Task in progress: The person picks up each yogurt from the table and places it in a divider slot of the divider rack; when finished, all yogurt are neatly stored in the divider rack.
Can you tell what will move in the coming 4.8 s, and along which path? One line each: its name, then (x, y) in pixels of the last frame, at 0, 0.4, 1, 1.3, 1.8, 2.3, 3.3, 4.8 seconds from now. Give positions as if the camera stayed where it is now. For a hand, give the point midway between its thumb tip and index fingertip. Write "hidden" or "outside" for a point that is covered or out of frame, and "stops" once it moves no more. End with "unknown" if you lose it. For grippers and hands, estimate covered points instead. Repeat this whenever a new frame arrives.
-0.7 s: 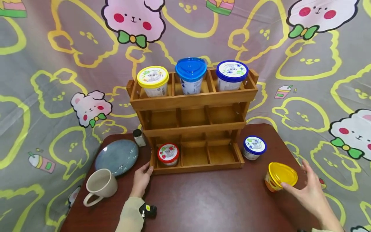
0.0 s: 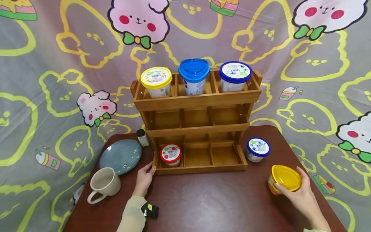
yogurt cup with yellow triangular lid: (283, 180) (283, 179) (283, 179) (282, 179) (271, 171) (247, 160) (202, 149) (198, 151)
right hand: (290, 175) (289, 177) (289, 177) (288, 176) (276, 168) (251, 158) (203, 146) (199, 150)

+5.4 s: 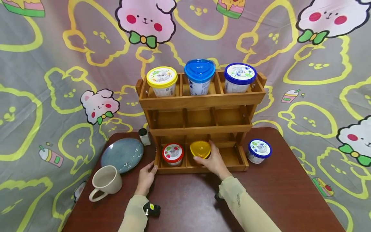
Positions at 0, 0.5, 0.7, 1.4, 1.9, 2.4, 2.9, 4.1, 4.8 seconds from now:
small yogurt cup with blue-rimmed lid: (259, 151) (259, 151) (259, 151) (260, 151) (259, 151) (260, 151) (262, 150) (230, 151) (228, 153)
right hand: (202, 149) (228, 150) (251, 149) (266, 149) (263, 149) (264, 149) (266, 149) (231, 150) (229, 153)

